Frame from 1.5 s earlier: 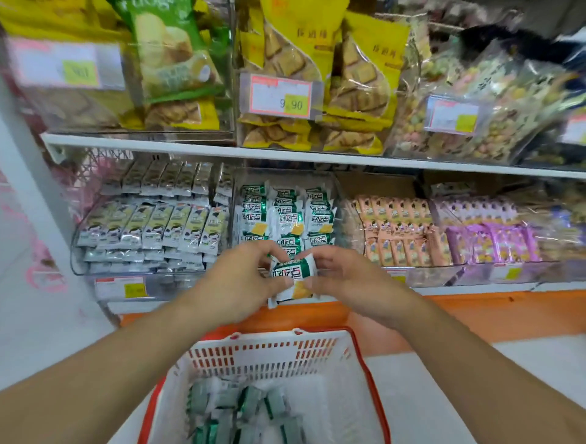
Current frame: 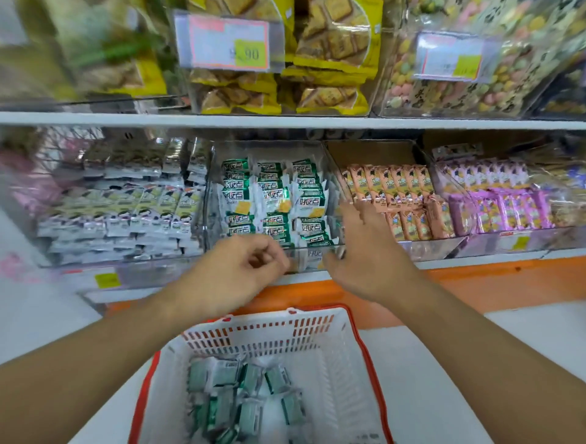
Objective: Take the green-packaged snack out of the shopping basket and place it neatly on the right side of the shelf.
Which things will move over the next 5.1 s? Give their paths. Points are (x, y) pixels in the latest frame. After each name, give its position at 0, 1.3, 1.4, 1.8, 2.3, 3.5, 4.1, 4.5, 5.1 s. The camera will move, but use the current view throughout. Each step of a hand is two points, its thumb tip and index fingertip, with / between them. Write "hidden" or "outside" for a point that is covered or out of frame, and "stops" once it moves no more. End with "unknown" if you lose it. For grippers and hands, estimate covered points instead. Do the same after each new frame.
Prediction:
green and white snack packet: (293, 407) (269, 404) (255, 391) (245, 333) (272, 212) stops
green and white snack packet: hidden outside outside outside outside outside outside (278, 412) (231, 317)
left hand: (285, 264)/(288, 271) (197, 395)/(154, 343) (191, 400)/(152, 344) (227, 328)/(228, 326) (276, 205)/(267, 193) (279, 223)/(279, 213) (191, 393)/(149, 353) (197, 397)/(149, 353) (213, 326)/(227, 326)
right hand: (323, 253)/(338, 208) (261, 414)/(257, 395) (247, 400)/(238, 384) (235, 353)/(236, 311) (321, 243)/(342, 175) (310, 254)/(328, 196) (291, 439)/(289, 402) outside/(298, 421) (224, 323)/(217, 300)

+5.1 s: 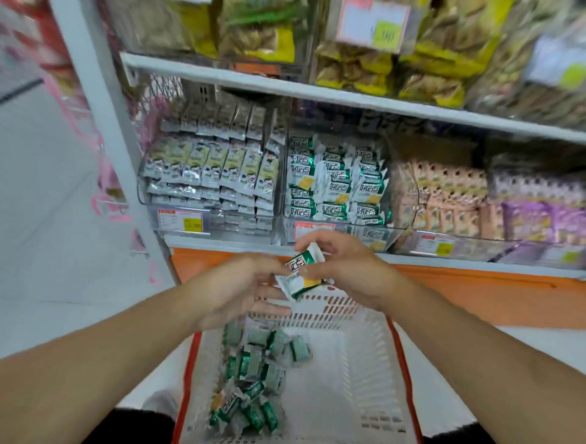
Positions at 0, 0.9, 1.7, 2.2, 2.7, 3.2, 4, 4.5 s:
green and white snack packet: (302, 271) (302, 179) stops
green and white snack packet: (299, 349) (299, 349) (299, 349) (292, 346) (297, 377) (314, 277) (367, 194) (372, 199)
left hand: (294, 273)/(300, 277) (280, 233)/(282, 196) (259, 281)/(255, 276) (230, 330)/(202, 302) (236, 332)/(206, 304) (300, 262)/(295, 277) (368, 191)/(368, 177) (374, 193)/(370, 180)
right hand: (298, 274)/(295, 254) (299, 185)/(305, 168) (296, 263)/(311, 265) (295, 354)/(298, 327) (301, 373)/(300, 361) (325, 290)/(298, 257) (416, 220)/(415, 172) (414, 221)/(414, 180)

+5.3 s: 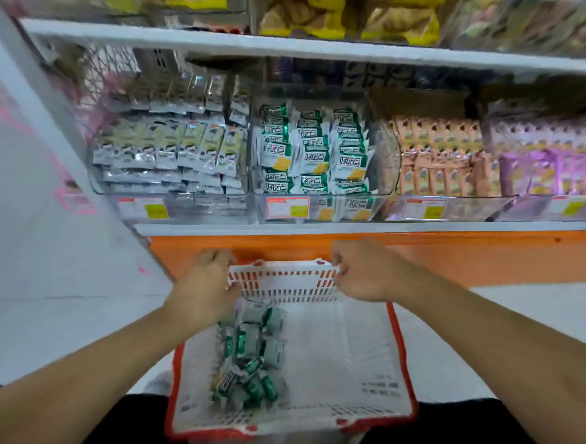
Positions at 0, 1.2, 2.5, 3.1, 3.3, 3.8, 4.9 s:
green and white snack packet: (272, 352) (291, 307) (312, 167) stops
green and white snack packet: hidden (264, 314) (264, 314) (264, 314) (264, 314) (264, 314) (292, 239)
left hand: (236, 288)/(229, 268) (203, 322)/(196, 319) (317, 160)/(309, 149) (324, 163)/(311, 144) (310, 215)/(305, 207) (221, 312)/(183, 288) (279, 263)/(278, 257)
right hand: (343, 278)/(339, 271) (289, 312)/(273, 293) (372, 182)/(390, 145) (370, 194)/(388, 134) (369, 195)/(390, 160) (270, 329)/(269, 298) (276, 239)/(274, 221)

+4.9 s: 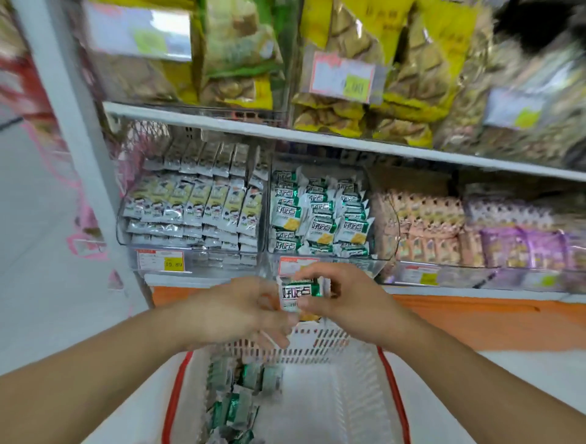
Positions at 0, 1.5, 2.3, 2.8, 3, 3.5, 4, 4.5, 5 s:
green and white snack packet: (302, 297) (286, 225) stops
green and white snack packet: (271, 378) (271, 378) (266, 385) (274, 376) (283, 339) (323, 258) (360, 234) stops
left hand: (297, 323)/(294, 315) (248, 279)/(252, 279) (207, 368)/(187, 337) (214, 380)/(195, 341) (199, 369)/(186, 342) (334, 256)/(323, 242) (371, 234)/(364, 217) (372, 236)/(363, 216) (224, 347)/(214, 330)
right hand: (295, 298)/(292, 280) (290, 222)/(289, 208) (260, 398)/(264, 372) (273, 384)/(266, 355) (285, 360)/(267, 322) (349, 284)/(341, 215) (386, 267)/(407, 211) (376, 264)/(406, 210) (306, 349)/(305, 334)

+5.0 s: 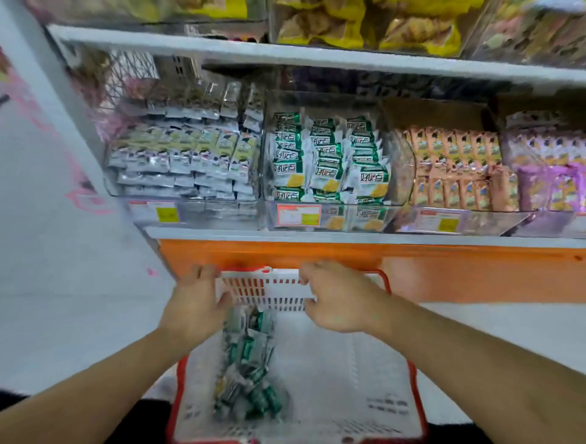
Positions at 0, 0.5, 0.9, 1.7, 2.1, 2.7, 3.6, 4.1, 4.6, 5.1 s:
green and white snack packet: (255, 348) (245, 344) (273, 324) (324, 165) (330, 179) (330, 185) stops
green and white snack packet: hidden hidden hidden hidden hidden hidden (252, 375) (245, 378) (275, 243) (289, 168)
left hand: (228, 297)/(218, 282) (220, 305)/(200, 288) (223, 306)/(198, 291) (304, 186)/(308, 172) (292, 208)/(298, 189) (262, 237)/(264, 235) (228, 319)/(199, 275) (219, 328)/(196, 274) (272, 257)/(273, 244) (258, 220)/(257, 203)
right hand: (307, 299)/(307, 284) (238, 350)/(246, 337) (265, 327)/(266, 304) (318, 175)/(324, 152) (325, 190)/(330, 168) (311, 227)/(312, 224) (256, 388)/(264, 373) (251, 382)/(250, 361) (277, 246)/(268, 226) (291, 175)/(286, 152)

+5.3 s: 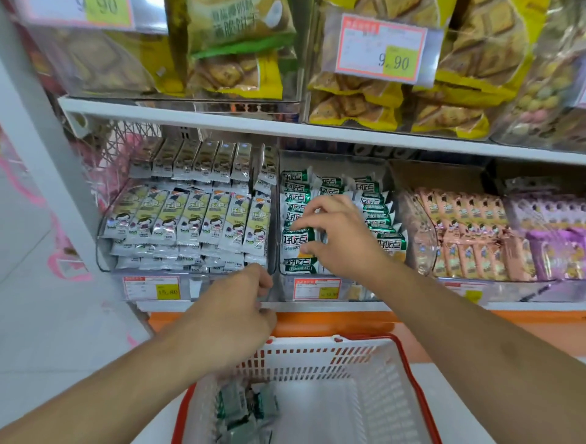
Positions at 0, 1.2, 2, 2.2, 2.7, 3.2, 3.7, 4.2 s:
green and white snack packet: hidden (228, 410) (291, 374) (340, 335) (404, 252) (403, 261) (394, 257) (394, 257)
left hand: (268, 305)/(275, 280) (218, 394)/(192, 365) (225, 399)/(222, 402) (334, 341)/(336, 337) (400, 251)/(390, 230) (402, 261)/(392, 239) (331, 330)/(334, 319) (217, 399)/(173, 368)
right hand: (299, 247)/(291, 226) (226, 436)/(223, 384) (311, 384)/(275, 358) (340, 353)/(328, 312) (443, 283)/(441, 209) (450, 289)/(442, 214) (396, 304)/(395, 274) outside/(250, 431)

